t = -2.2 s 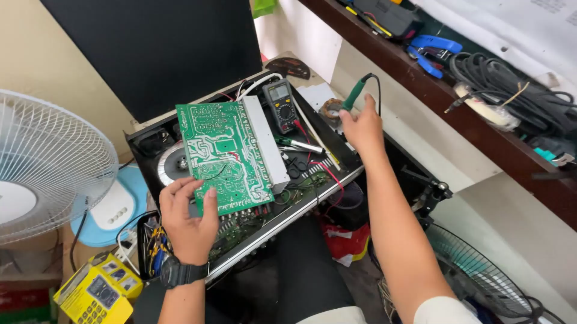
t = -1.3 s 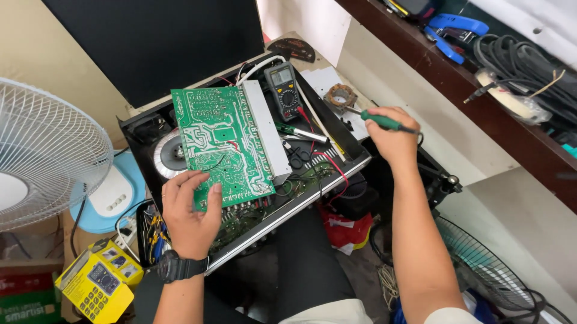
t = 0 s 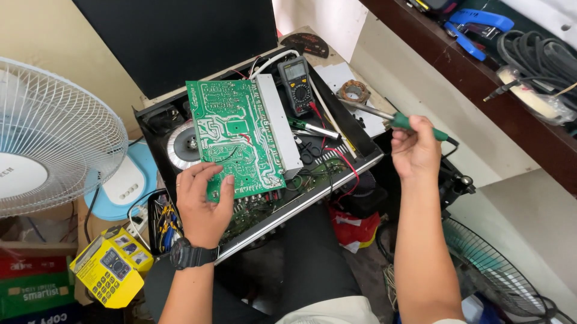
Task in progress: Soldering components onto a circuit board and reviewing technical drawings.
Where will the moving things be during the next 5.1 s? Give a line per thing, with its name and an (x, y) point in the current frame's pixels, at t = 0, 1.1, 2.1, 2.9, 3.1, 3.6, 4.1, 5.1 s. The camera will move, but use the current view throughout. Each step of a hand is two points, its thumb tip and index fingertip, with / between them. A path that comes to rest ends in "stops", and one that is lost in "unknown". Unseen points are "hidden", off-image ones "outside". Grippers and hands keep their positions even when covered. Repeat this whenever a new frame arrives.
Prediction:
green-handled soldering iron: (402, 121) (338, 136) (328, 127) (356, 122) (348, 125) (364, 108) (359, 109) (334, 110)
left hand: (229, 175)/(221, 168) (157, 184)/(164, 215) (205, 233)/(203, 218) (216, 230)/(203, 255) (214, 226)/(211, 221) (312, 158)/(311, 160) (318, 154)/(315, 157) (218, 121)/(220, 120)
right hand: (411, 116)/(411, 123) (351, 136)/(345, 130) (340, 121)/(337, 122) (368, 116)/(366, 119) (363, 119)/(361, 120) (382, 113)/(378, 107) (374, 116)/(372, 109) (343, 127)/(345, 111)

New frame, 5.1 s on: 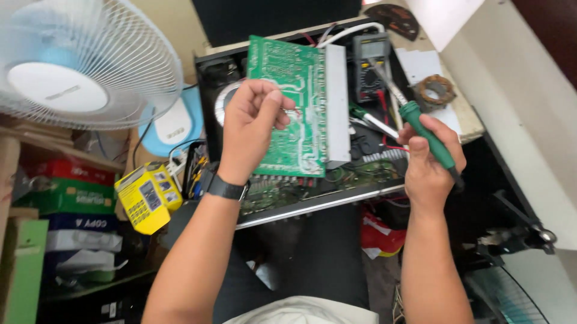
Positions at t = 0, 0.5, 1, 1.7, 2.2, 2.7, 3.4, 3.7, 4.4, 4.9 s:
green-handled soldering iron: (411, 112) (340, 114) (329, 116) (367, 122) (367, 125) (363, 126) (349, 90) (349, 109) (343, 127) (346, 129)
thin piece of solder wire: (290, 105) (319, 144) (312, 139) (238, 92) (243, 101) (245, 100) (244, 101) (246, 107) (252, 115) (242, 109)
left hand: (276, 94)/(278, 93) (312, 141)/(313, 139) (306, 133)/(308, 137) (226, 92)/(231, 100) (234, 102)/(237, 103) (235, 102)/(237, 100) (233, 101)/(234, 109) (236, 107)/(237, 113) (240, 112)/(240, 118) (221, 107)/(226, 115)
right hand: (417, 136)/(425, 118) (320, 146)/(335, 135) (315, 137)/(327, 136) (389, 126)/(379, 122) (378, 129)/(378, 123) (368, 137)/(373, 122) (362, 90)/(354, 87) (359, 108)/(364, 103) (354, 126)/(358, 122) (360, 125)/(362, 123)

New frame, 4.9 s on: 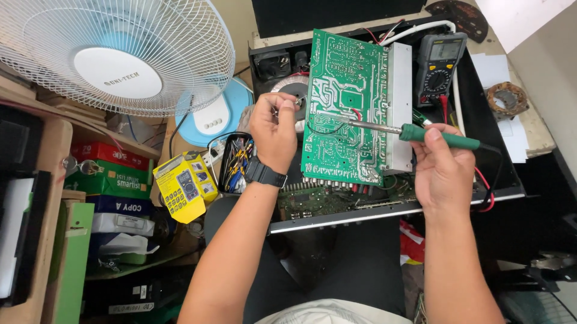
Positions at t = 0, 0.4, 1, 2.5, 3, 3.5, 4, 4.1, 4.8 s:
green-handled soldering iron: (412, 133) (411, 137) (413, 137) (426, 159) (431, 161) (431, 162) (431, 160) (429, 158) (439, 141)
left hand: (286, 103)/(290, 111) (285, 103)/(290, 113) (287, 105)/(290, 116) (309, 184)/(306, 189) (309, 185)/(307, 190) (310, 186)/(308, 190) (309, 185)/(306, 188) (306, 182)/(306, 185) (303, 181)/(305, 183)
right hand: (431, 130)/(431, 128) (430, 132)/(432, 130) (432, 134)/(434, 131) (441, 150)/(448, 140) (448, 150)/(455, 136) (447, 151)/(455, 136) (447, 150)/(454, 137) (448, 148)/(453, 137) (469, 139)/(460, 137)

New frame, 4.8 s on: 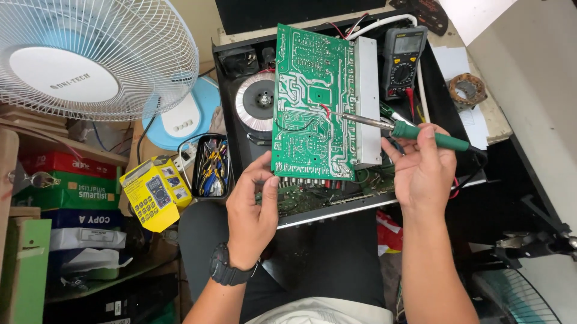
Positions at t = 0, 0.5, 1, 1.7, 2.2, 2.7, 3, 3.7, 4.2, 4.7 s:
green-handled soldering iron: (404, 131) (426, 131) (531, 101) (506, 84) (499, 91) stops
green circuit board with heat sink: (321, 104) (321, 105) (325, 107) (325, 107) (322, 107) (327, 106) (337, 96) (331, 109) (310, 126) (315, 133)
left hand: (271, 178)/(273, 180) (275, 179)/(275, 182) (276, 184)/(276, 182) (278, 185)/(277, 182) (272, 180)/(273, 183) (276, 179)/(275, 183) (271, 188)/(271, 191) (239, 180)/(243, 177) (257, 172)/(256, 177) (265, 170)/(261, 175)
right hand: (431, 127)/(424, 126) (458, 130)/(445, 131) (542, 93)/(549, 97) (508, 72)/(526, 84) (390, 106)/(397, 99) (360, 94)/(377, 98) (370, 87)/(388, 92) (335, 66)/(333, 32) (313, 87)/(295, 50) (315, 101)/(289, 67)

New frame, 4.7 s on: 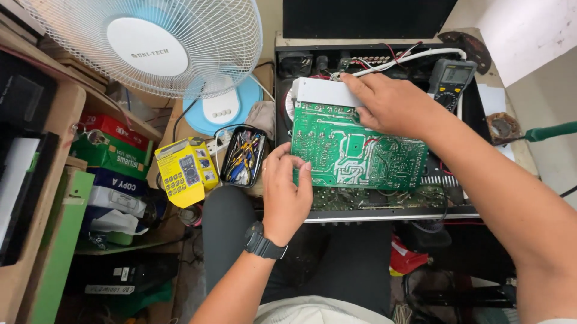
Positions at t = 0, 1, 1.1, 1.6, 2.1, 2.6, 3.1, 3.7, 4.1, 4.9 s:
left hand: (308, 165)/(303, 170) (310, 166)/(305, 170) (310, 166)/(305, 170) (317, 169)/(314, 173) (315, 168)/(316, 171) (296, 160)/(300, 166) (314, 169)/(313, 173) (315, 171)/(316, 175) (315, 171)/(316, 175) (304, 164)/(305, 169)
right hand: (361, 111)/(345, 77) (356, 116)/(341, 86) (356, 113)/(348, 79) (327, 169)/(323, 164) (335, 164)/(333, 163) (355, 157)/(351, 157) (359, 144)/(354, 130) (376, 153)/(353, 124) (374, 152)/(356, 127) (363, 154)/(338, 161)

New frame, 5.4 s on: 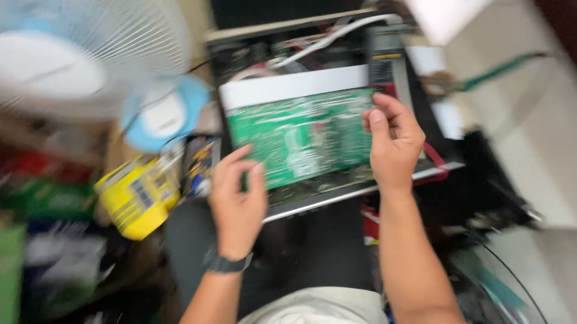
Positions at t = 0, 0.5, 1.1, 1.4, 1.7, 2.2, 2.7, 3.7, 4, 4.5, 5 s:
green-handled soldering iron: (471, 84) (485, 73) (435, 106) (352, 128) (345, 134) (340, 139) stops
left hand: (255, 168)/(258, 170) (264, 165)/(262, 167) (249, 166)/(253, 168) (248, 175)/(248, 180) (246, 157)/(246, 160) (248, 164)/(246, 171) (250, 162)/(248, 167) (243, 161)/(244, 166) (245, 161)/(246, 165) (238, 158)/(240, 163) (247, 161)/(247, 164)
right hand: (376, 112)/(375, 99) (471, 74)/(490, 68) (471, 111)/(463, 102) (369, 123)/(372, 120) (363, 127)/(363, 126) (357, 131)/(360, 127) stops

